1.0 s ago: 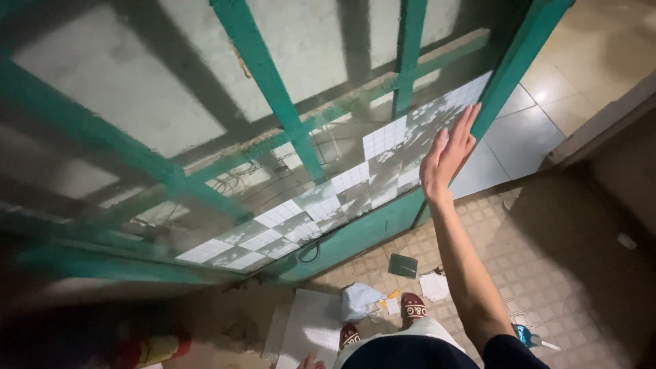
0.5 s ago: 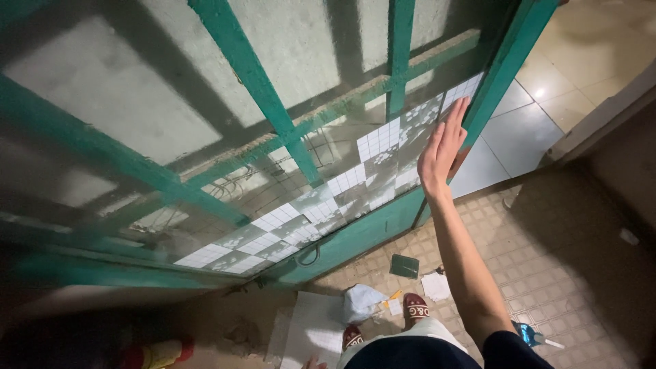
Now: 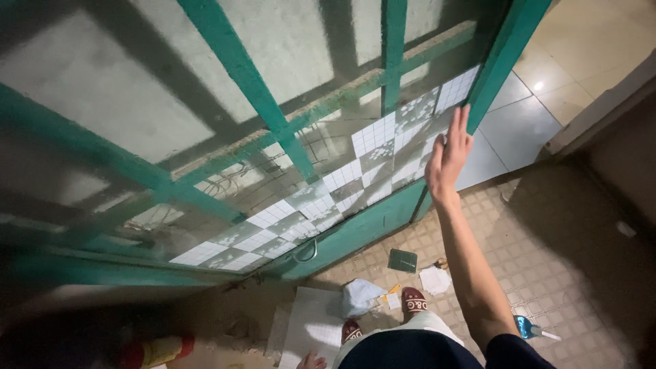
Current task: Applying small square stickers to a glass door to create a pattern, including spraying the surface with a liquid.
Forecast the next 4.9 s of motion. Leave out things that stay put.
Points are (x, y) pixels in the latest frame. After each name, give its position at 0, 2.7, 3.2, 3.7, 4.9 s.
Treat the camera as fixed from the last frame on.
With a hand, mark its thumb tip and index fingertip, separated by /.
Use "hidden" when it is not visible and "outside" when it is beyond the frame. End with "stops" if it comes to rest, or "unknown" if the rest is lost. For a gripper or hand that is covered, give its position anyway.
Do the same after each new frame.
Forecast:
right hand: (441, 137)/(457, 112) (347, 178)/(361, 150) (347, 178)/(363, 150) (374, 198)/(397, 171) (486, 363)/(485, 368)

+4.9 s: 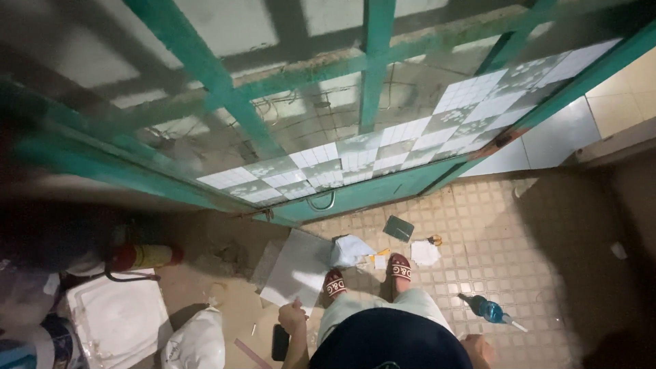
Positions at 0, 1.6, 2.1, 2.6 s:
left hand: (297, 299)/(300, 304) (325, 315)/(324, 323) outside outside
right hand: (463, 343)/(460, 346) outside outside outside

